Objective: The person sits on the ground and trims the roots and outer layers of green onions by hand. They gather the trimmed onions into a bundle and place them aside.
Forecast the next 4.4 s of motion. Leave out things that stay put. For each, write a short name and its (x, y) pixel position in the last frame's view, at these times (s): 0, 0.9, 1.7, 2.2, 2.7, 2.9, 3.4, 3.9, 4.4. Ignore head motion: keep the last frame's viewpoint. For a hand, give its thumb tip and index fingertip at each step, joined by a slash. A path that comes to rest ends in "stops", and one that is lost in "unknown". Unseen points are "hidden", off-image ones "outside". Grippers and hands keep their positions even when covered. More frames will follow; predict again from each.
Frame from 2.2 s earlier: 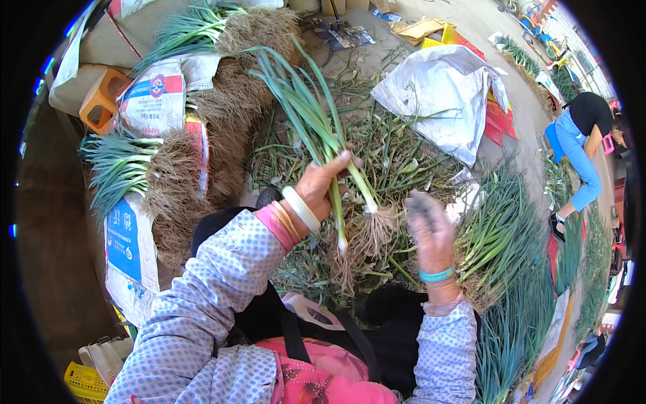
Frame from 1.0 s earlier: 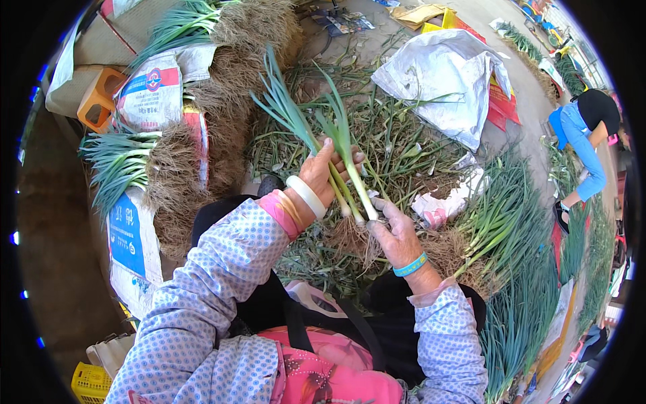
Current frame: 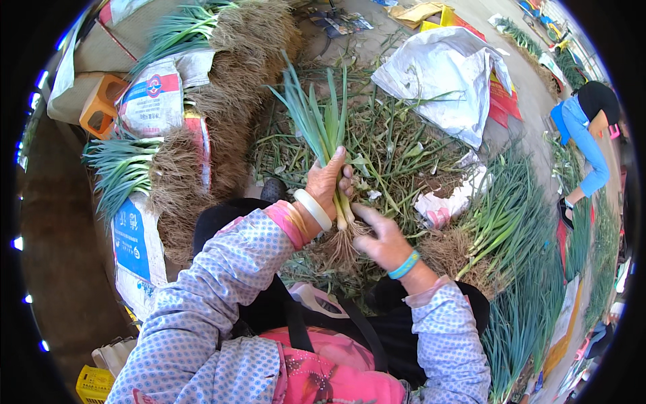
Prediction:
bunch of green onions: (327, 151) (297, 139) (249, 167) (241, 186) (211, 147) (270, 138) (300, 130) (284, 127) (261, 120)
green onion: (487, 246) (487, 246) (477, 240) (531, 244) (403, 117) (346, 114) (333, 126) (315, 123) (287, 120)
left hand: (343, 148)/(342, 156) (312, 138)/(325, 132) (271, 152)/(292, 137) (266, 176)/(287, 151) (243, 148)/(263, 115) (300, 145)/(312, 124) (323, 115)/(329, 102) (302, 111)/(309, 105) (285, 104)/(287, 108)
right hand: (357, 239)/(355, 205) (343, 256)/(345, 224) (458, 263)/(459, 264) (507, 250)/(498, 239) (361, 229)/(360, 219) (372, 220)/(373, 206) (447, 184)/(441, 176) (374, 186)/(363, 191) (382, 276)/(385, 268)

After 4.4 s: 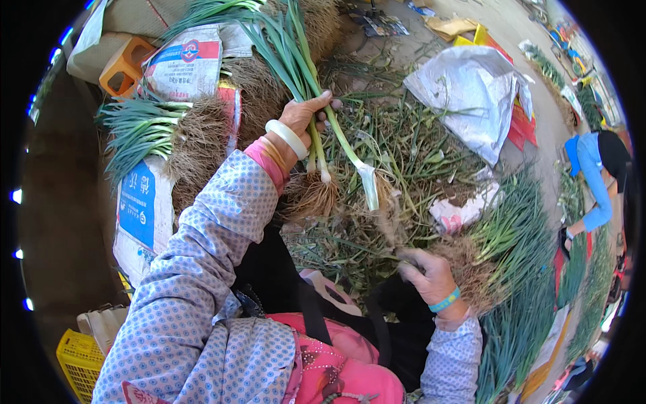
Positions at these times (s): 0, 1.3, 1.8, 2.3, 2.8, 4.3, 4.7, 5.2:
bunch of green onions: (303, 101) (345, 139) (339, 120) (343, 138) (343, 153) (336, 136) (348, 143) (350, 149)
green onion: (325, 106) (354, 146) (350, 120) (364, 146) (349, 147) (345, 127) hidden hidden
green onion: hidden hidden hidden hidden hidden (501, 146) (372, 142) (373, 152)
left hand: (329, 90)/(330, 95) (358, 152)/(359, 152) (359, 116)/(362, 120) (364, 150)/(368, 153) (354, 148)/(364, 155) (355, 135)/(360, 123) (374, 149)/(377, 139) (377, 149)/(384, 146)
right hand: (402, 267)/(404, 260) (344, 227)/(342, 216) (385, 248)/(385, 225) (421, 187)/(420, 176) (372, 199)/(370, 192) (491, 190)/(486, 169) (377, 178)/(379, 164) (387, 207)/(384, 196)

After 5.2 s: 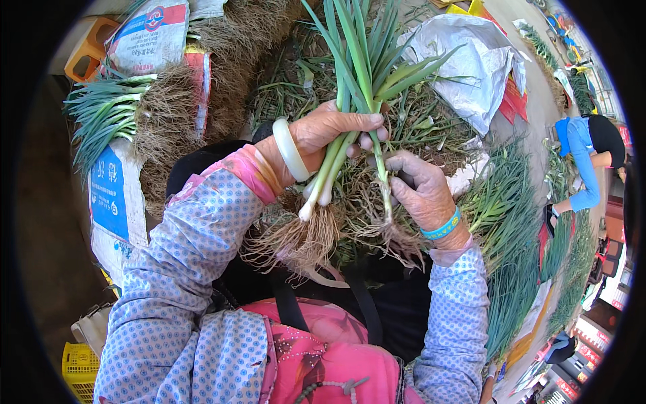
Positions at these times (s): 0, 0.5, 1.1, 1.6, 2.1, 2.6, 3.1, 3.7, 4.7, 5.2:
bunch of green onions: (345, 116) (293, 78) (328, 99) (332, 104) (320, 94) (322, 97) (352, 113) (330, 91) (344, 101) (348, 109)
green onion: (373, 121) (316, 76) (353, 108) (358, 116) (337, 100) (332, 112) (367, 137) (343, 113) (362, 122) (368, 131)
green onion: hidden hidden hidden hidden (483, 212) (483, 165) (388, 112) (360, 100) (374, 114) (379, 122)
left hand: (381, 118)/(385, 114) (323, 64)/(321, 66) (356, 92)/(356, 96) (365, 103)/(359, 86) (345, 90)/(342, 82) (347, 97)/(344, 88) (386, 120)/(390, 109) (355, 89)/(360, 89) (368, 99)/(369, 104) (375, 108)/(377, 106)
right hand: (388, 185)/(384, 171) (407, 228)/(406, 228) (387, 185)/(401, 151) (375, 199)/(369, 198) (463, 226)/(471, 230) (477, 215)/(478, 208) (406, 168)/(414, 150) (460, 166)/(453, 157) (411, 168)/(413, 153) (404, 176)/(409, 168)

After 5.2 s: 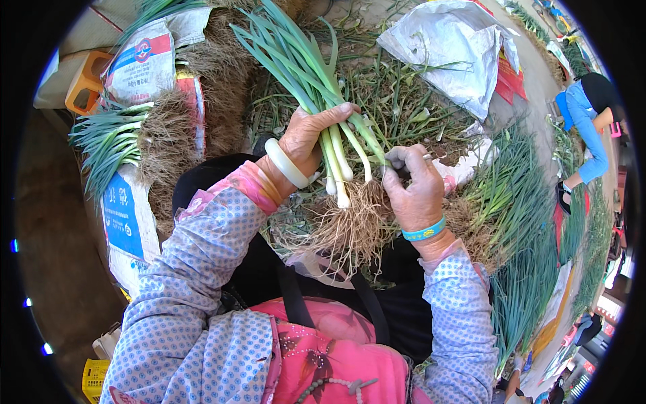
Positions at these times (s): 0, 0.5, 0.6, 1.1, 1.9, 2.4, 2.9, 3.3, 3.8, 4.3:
bunch of green onions: (323, 111) (300, 96) (295, 98) (309, 103) (327, 126) (334, 121) (306, 100) (325, 110) (331, 118) (316, 101)
green onion: (355, 119) (332, 104) (319, 107) (320, 123) hidden hidden hidden hidden hidden hidden
green onion: hidden hidden hidden (491, 202) (467, 128) (361, 106) (327, 100) (350, 110) (353, 116) (344, 106)
left hand: (348, 105)/(352, 104) (315, 85)/(326, 86) (306, 84)/(312, 82) (321, 95)/(326, 95) (352, 124)/(348, 121) (364, 125)/(365, 121) (323, 91)/(329, 93) (348, 105)/(351, 105) (356, 115)/(353, 118) (337, 95)/(337, 99)
right hand: (389, 169)/(392, 160) (390, 212)/(388, 209) (398, 224)/(398, 217) (474, 219)/(483, 220) (471, 151)/(462, 138) (384, 157)/(377, 133) (466, 185)/(456, 165) (400, 183)/(411, 143) (410, 167)/(408, 154) (491, 174)/(482, 165)

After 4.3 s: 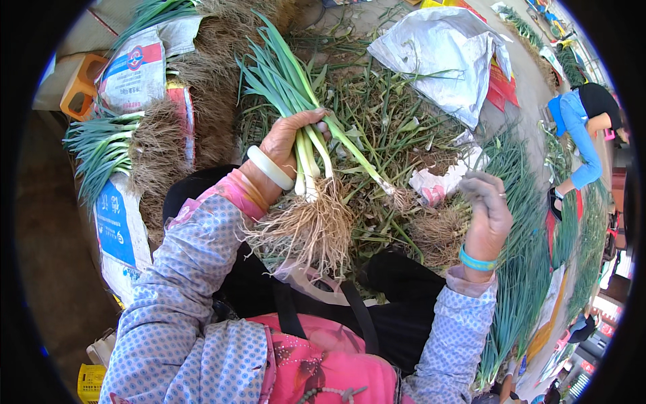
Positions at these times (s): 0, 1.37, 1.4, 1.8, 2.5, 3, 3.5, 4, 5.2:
bunch of green onions: (301, 116) (317, 133) (318, 132) (324, 132) (327, 135) (323, 131) (306, 119) (317, 127) (304, 115)
green onion: (328, 121) (343, 132) (344, 130) (348, 133) (351, 137) (346, 131) (330, 116) (341, 124) (314, 130)
left hand: (321, 110)/(322, 114) (342, 127)/(350, 127) (341, 128)/(350, 128) (342, 128)/(352, 129) (348, 132)/(356, 134) (344, 128)/(352, 128) (324, 107)/(333, 108) (336, 119)/(344, 119) (314, 110)/(328, 96)
right hand: (476, 189)/(466, 180) (380, 182)/(385, 173) (378, 182)/(385, 172) (389, 181)/(392, 177) (388, 184)/(392, 176) (395, 184)/(397, 179) (412, 202)/(411, 195) (378, 198)/(378, 188) (486, 188)/(482, 181)

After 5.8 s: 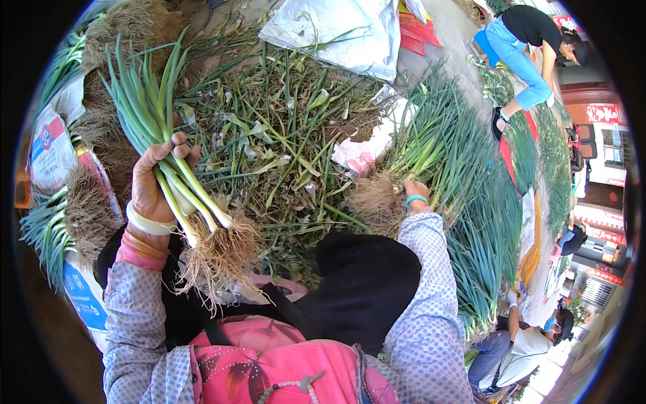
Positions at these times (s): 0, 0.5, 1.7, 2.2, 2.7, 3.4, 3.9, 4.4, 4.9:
bunch of green onions: (164, 151) (146, 162) (153, 144) (152, 146) (159, 149) (162, 154) (190, 160) (177, 157) (172, 158)
green onion: (424, 162) (387, 90) (173, 124) (168, 125) (180, 132) (183, 131) (198, 137) (186, 136) (189, 139)
left hand: (171, 147)/(182, 117) (153, 149)/(162, 138) (153, 123)/(169, 113) (154, 126)/(171, 117) (158, 128)/(172, 118) (166, 135)/(186, 123) (198, 153)/(214, 124) (181, 140)/(200, 123) (184, 147)/(203, 131)
right hand: (402, 181)/(404, 186) (372, 125)/(361, 107) (372, 116)/(366, 108) (284, 160)/(287, 131) (312, 142)/(315, 138) (267, 201)/(267, 200) (288, 153)/(296, 141) (268, 172)/(272, 143) (283, 166)/(275, 161)

